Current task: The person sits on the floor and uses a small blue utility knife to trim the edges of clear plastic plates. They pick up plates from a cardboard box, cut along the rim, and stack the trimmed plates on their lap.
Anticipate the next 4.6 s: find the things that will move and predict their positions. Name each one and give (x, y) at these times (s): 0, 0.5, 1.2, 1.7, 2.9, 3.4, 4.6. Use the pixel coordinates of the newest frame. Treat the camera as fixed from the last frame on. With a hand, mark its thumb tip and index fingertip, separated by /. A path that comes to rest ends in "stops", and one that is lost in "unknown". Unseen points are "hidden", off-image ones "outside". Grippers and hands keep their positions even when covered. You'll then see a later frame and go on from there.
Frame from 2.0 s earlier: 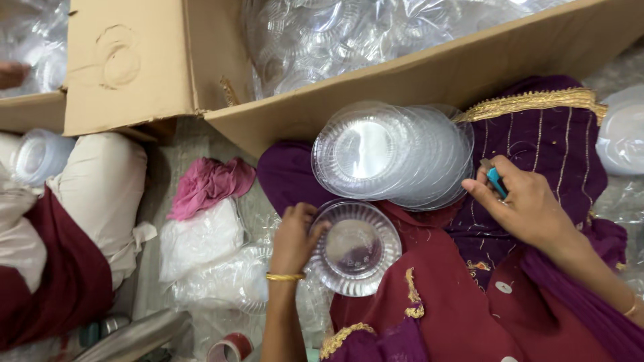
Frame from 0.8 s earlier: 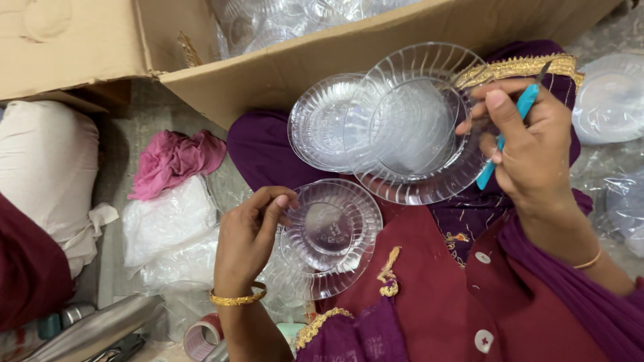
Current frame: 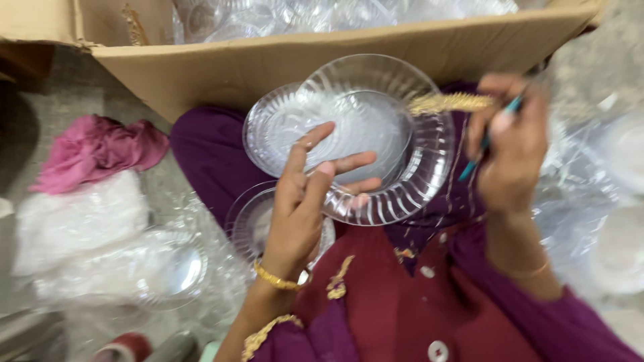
small blue utility knife: (500, 126) (471, 160) (460, 158) (451, 150) (441, 147) (436, 150) (395, 170)
clear plastic plate: (372, 139) (391, 136) (381, 119) (376, 113) (370, 111) (365, 117) (294, 128)
left hand: (330, 163)/(334, 128) (342, 159)/(345, 122) (348, 151)/(341, 114) (354, 146)/(341, 115) (362, 142)/(354, 111) (361, 149)/(351, 118) (273, 195)/(271, 187)
right hand: (496, 117)/(479, 95) (437, 221)/(461, 161) (448, 187)/(446, 167) (412, 187)/(442, 145) (413, 186)/(431, 153) (405, 183)/(420, 149) (371, 176)/(381, 168)

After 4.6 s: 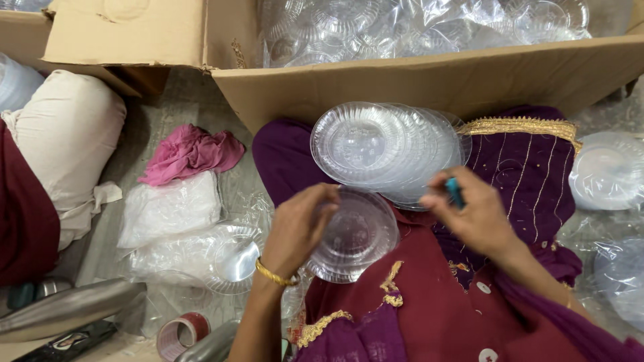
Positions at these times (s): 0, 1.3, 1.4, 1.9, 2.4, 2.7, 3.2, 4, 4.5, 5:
small blue utility knife: (454, 191) (519, 196) (502, 209) (549, 241) (545, 240) (545, 250) (545, 265) (521, 264) (505, 254) (521, 222)
clear plastic plate: (349, 231) (442, 146) (437, 149) (444, 280) (469, 296) (466, 302) (455, 302) (439, 288) (446, 261) (454, 245)
left hand: (336, 204)/(335, 197) (387, 194)/(373, 153) (380, 173)/(361, 132) (463, 211)/(471, 220) (527, 231)/(501, 252) (526, 235)/(495, 258) (505, 232)/(488, 254) (473, 217)/(460, 241) (457, 212)/(448, 235) (453, 189)/(453, 211)
right hand: (429, 195)/(439, 189) (500, 168)/(487, 166) (491, 183)/(477, 182) (555, 241)/(516, 239) (562, 242)/(519, 238) (559, 251)/(517, 247) (553, 268)/(511, 264) (534, 267)/(491, 264) (522, 260)/(481, 259) (545, 249)/(502, 238)

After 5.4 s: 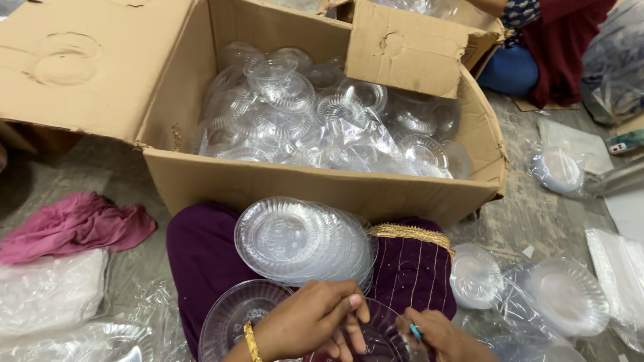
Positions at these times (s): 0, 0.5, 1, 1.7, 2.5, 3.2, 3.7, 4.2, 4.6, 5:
small blue utility knife: (415, 331) (417, 344) outside (425, 327) outside outside outside outside outside (454, 346)
clear plastic plate: (364, 344) outside outside outside outside outside outside outside outside (301, 270)
left hand: (359, 297)/(359, 320) (355, 300)/(354, 328) (331, 315)/(339, 338) (358, 299)/(368, 300) (384, 321)/(379, 343) (375, 333)/(375, 348) (372, 333)/(373, 350) (367, 326)/(363, 350) (328, 302)/(335, 315) (264, 226)/(282, 219)
right hand: (412, 352)/(403, 304) outside/(410, 319) outside (411, 335)/(404, 310) outside outside outside/(420, 352) outside outside (449, 352)/(447, 350)

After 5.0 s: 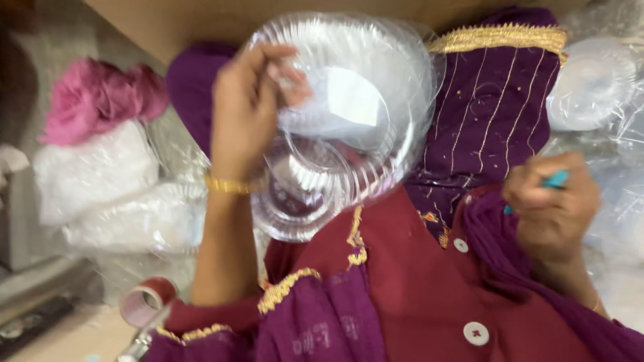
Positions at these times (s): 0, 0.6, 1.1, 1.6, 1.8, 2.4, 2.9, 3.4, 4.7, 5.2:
small blue utility knife: (548, 184) (484, 200) (480, 231) (501, 194) (484, 173) (415, 148) (508, 111) (490, 124) (503, 134) (531, 122)
clear plastic plate: (337, 113) (393, 243) (385, 251) (318, 65) (308, 72) stops
clear plastic plate: (302, 189) (302, 189) (302, 189) (302, 189) (302, 189) (325, 150) (414, 104) (403, 125) (397, 42) (426, 46)
left hand: (270, 60)/(293, 44) (382, 154)/(395, 173) (374, 164)/(390, 181) (254, 63)/(241, 42) (252, 136)/(240, 129) (318, 138)/(313, 130) (362, 105)/(380, 76) (379, 126)/(400, 82) (355, 80)/(322, 24) (363, 87)/(345, 27)
right hand: (541, 194)/(533, 187) (493, 299)/(478, 200) (477, 290)/(474, 226) (514, 218)/(485, 199) (476, 184)/(466, 183) (398, 149)/(400, 137) (475, 104)/(477, 99) (459, 124)/(450, 107) (478, 111)/(489, 67) (521, 93)/(511, 67)

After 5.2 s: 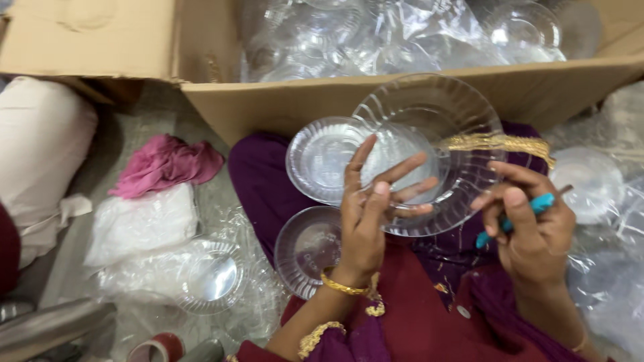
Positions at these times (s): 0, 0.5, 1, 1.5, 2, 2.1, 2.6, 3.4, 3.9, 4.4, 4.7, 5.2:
small blue utility knife: (521, 216) (518, 210) (435, 208) (455, 218) (530, 209) (536, 209) (533, 193) (538, 239) (541, 238) (543, 234) (533, 237) (520, 249)
clear plastic plate: (427, 155) (415, 158) (328, 163) stops
clear plastic plate: (320, 252) (320, 252) (326, 251) (377, 244) (435, 192) (440, 191) (448, 221) (466, 186) (466, 189) (467, 182) (465, 183) (452, 183)
left hand: (380, 178)/(368, 135) (317, 189)/(322, 161) (292, 223)/(291, 216) (302, 201)/(316, 196) (300, 230)/(290, 224) (301, 229)/(294, 222) (415, 227)/(435, 213) (442, 212)/(454, 190) (442, 214)/(455, 191) (444, 211)/(455, 188) (440, 210)/(449, 189) (439, 213)/(446, 190)
right hand: (508, 192)/(499, 172) (485, 185)/(477, 171) (404, 204)/(400, 184) (423, 209)/(416, 199) (497, 181)/(496, 181) (504, 180)/(501, 180) (524, 181)/(517, 170) (497, 275)/(519, 215) (493, 271)/(520, 235) (501, 265)/(521, 225) (495, 262)/(509, 221) (491, 266)/(501, 231)

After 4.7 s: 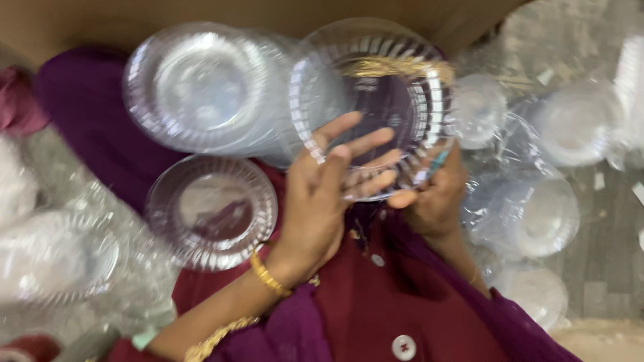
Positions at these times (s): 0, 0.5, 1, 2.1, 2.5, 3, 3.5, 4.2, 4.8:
small blue utility knife: (435, 165) (422, 178) (433, 171) (422, 155) (404, 146) (403, 147) (420, 140) (415, 151) (306, 167)
clear plastic plate: (370, 109) (357, 110) (380, 95) (364, 84) (351, 78) (351, 73) (352, 85) (286, 62) (185, 83)
left hand: (342, 143)/(354, 117) (341, 147)/(350, 119) (364, 136)/(370, 106) (353, 129)/(356, 95) (348, 121)/(346, 89) (346, 117)/(347, 87) (362, 129)/(370, 100) (290, 120)/(297, 88) (154, 163)/(139, 169)
right hand: (397, 196)/(413, 150) (395, 200)/(406, 161) (394, 193)/(423, 152) (396, 171)/(416, 132) (389, 155)/(392, 130) (374, 158)/(397, 131) (390, 157)/(411, 137) (413, 131)/(405, 143) (281, 181)/(292, 170)

